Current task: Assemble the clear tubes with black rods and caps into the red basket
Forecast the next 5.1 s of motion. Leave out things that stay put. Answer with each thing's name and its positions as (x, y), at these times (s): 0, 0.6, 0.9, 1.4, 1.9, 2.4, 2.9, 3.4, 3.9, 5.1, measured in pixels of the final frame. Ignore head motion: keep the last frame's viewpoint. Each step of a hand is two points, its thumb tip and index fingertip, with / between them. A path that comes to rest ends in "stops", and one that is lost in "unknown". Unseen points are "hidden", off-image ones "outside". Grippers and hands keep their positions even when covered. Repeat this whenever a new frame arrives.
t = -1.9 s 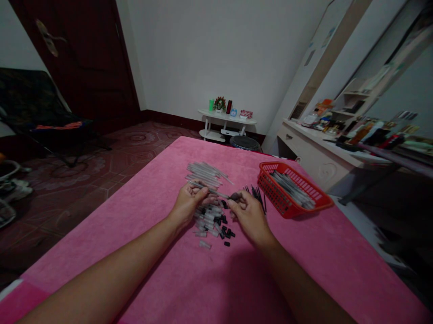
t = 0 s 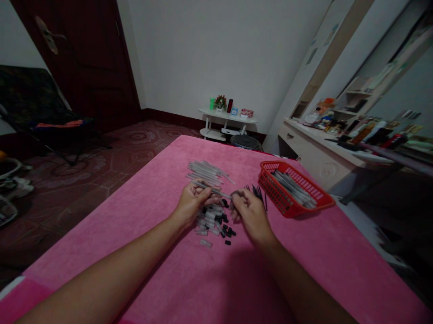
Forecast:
clear pen tube with black rod: (213, 190) (214, 190) (214, 190) (213, 190) (210, 189) (194, 173) (208, 189) (218, 195) (220, 200) (231, 191)
small clear cap: (206, 243) (206, 243) (206, 243) (206, 243) (206, 243) (205, 244) (252, 186) (244, 193) (241, 197) hidden
left hand: (213, 190)/(207, 186) (214, 191)/(207, 186) (213, 190)/(206, 186) (213, 191)/(207, 186) (212, 190)/(207, 186) (196, 174)/(199, 175) (211, 190)/(213, 188) (218, 198)/(221, 198) (222, 201)/(223, 209) (212, 190)/(216, 179)
right hand: (233, 194)/(232, 203) (234, 195)/(232, 210) (232, 196)/(232, 205) (233, 195)/(232, 207) (231, 196)/(231, 209) (204, 250)/(206, 241) (248, 187)/(247, 183) (246, 190)/(247, 188) (239, 198)/(238, 196) (252, 187)/(252, 189)

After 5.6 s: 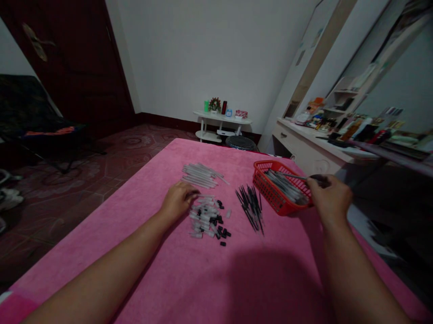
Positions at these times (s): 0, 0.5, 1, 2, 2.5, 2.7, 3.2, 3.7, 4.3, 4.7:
clear pen tube: hidden hidden (189, 184) (193, 188) (201, 190) (207, 195) (187, 182) (189, 185) (200, 191) (205, 194)
thin black rod: hidden hidden hidden (243, 192) (241, 197) (233, 202) hidden hidden hidden hidden
small black cap: hidden hidden hidden hidden hidden hidden hidden (224, 230) (221, 206) (220, 204)
left hand: (198, 195)/(201, 194) (195, 196)/(200, 195) (192, 187)/(195, 184) (197, 183)/(195, 182) (203, 188)/(203, 189) (209, 191)/(208, 193) (184, 183)/(187, 176) (189, 185)/(190, 181) (205, 189)/(200, 188) (208, 192)/(201, 188)
right hand: (310, 179)/(312, 177) (291, 177)/(292, 175) (246, 214)/(249, 212) (232, 193)/(234, 192) (231, 196)/(230, 194) (226, 200)/(226, 200) (229, 215)/(223, 214) (232, 233)/(226, 233) (222, 205)/(220, 202) (223, 205)/(225, 203)

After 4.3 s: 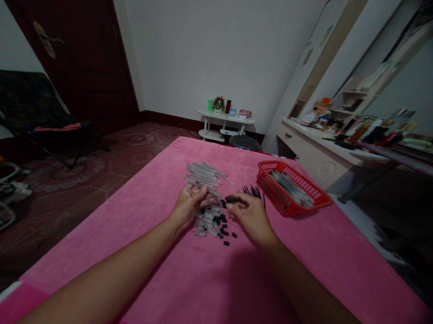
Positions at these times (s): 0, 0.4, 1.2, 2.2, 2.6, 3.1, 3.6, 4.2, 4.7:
small clear cap: hidden hidden hidden hidden hidden hidden hidden (233, 213) (241, 194)
left hand: (210, 188)/(205, 187) (213, 191)/(206, 187) (217, 193)/(206, 189) (216, 193)/(207, 188) (217, 193)/(207, 189) (216, 192)/(207, 189) (210, 188)/(206, 185) (207, 190)/(211, 185) (210, 195)/(214, 192)
right hand: (227, 204)/(225, 202) (227, 204)/(230, 203) (228, 202)/(229, 206) (230, 197)/(230, 210) (228, 199)/(229, 207) (230, 198)/(230, 210) (230, 198)/(228, 211) (234, 214)/(230, 211) (242, 194)/(242, 188)

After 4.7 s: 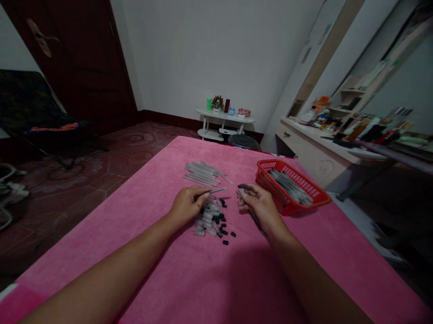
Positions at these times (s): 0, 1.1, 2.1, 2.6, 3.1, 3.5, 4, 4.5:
clear pen tube: (210, 193) (218, 197) (227, 195) (300, 176) hidden hidden hidden hidden
left hand: (209, 195)/(213, 191) (213, 200)/(215, 205) (213, 198)/(219, 191) (197, 190)/(203, 182) (200, 193)/(202, 193) (199, 190)/(200, 189) (195, 178)/(192, 177) (189, 178)/(189, 180)
right hand: (241, 193)/(241, 187) (237, 197)/(233, 195) (241, 195)/(241, 194) (317, 179)/(318, 178) (274, 179)/(270, 177) (248, 214)/(253, 211) (244, 207)/(241, 211) (238, 210)/(236, 214)

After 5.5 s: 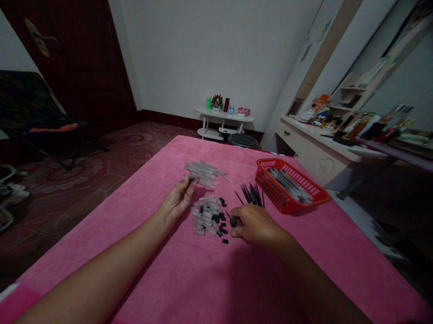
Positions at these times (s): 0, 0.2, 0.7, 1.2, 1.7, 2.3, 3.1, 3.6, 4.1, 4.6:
clear pen tube: (190, 180) (193, 182) (202, 187) (207, 189) stops
small black cap: (232, 230) (232, 229) (233, 198) (229, 199) (227, 199) (227, 198) hidden hidden hidden hidden
left hand: (187, 180)/(188, 176) (193, 181)/(193, 179) (204, 185)/(203, 187) (207, 186)/(205, 188) (208, 186)/(205, 188) (209, 187)/(204, 188) (210, 188)/(207, 190) (212, 188)/(209, 193) (212, 190)/(206, 188) (210, 188)/(206, 188)
right hand: (235, 232)/(236, 228) (236, 231)/(237, 232) (234, 196)/(233, 195) (229, 199)/(232, 198) (229, 200)/(230, 199) (230, 200)/(230, 200) (230, 200)/(230, 200) (234, 199)/(231, 201) (233, 194)/(232, 204) (230, 196)/(230, 203)

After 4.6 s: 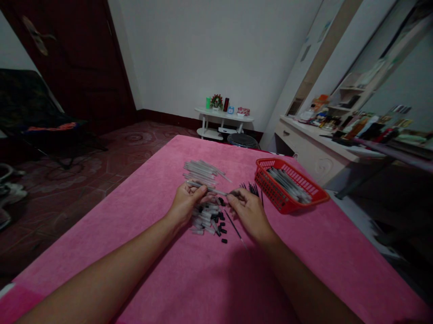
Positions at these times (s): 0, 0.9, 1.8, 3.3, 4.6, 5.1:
clear pen tube: (209, 189) (208, 191) (190, 175) (216, 194) (218, 200) (221, 199)
left hand: (209, 188)/(205, 187) (209, 190)/(205, 187) (195, 175)/(198, 170) (209, 198)/(215, 193) (213, 202)/(216, 204) (212, 201)/(217, 196)
right hand: (229, 196)/(229, 202) (226, 198)/(228, 204) (219, 203)/(220, 214) (239, 195)/(233, 194) (236, 198)/(230, 200) (237, 200)/(233, 199)

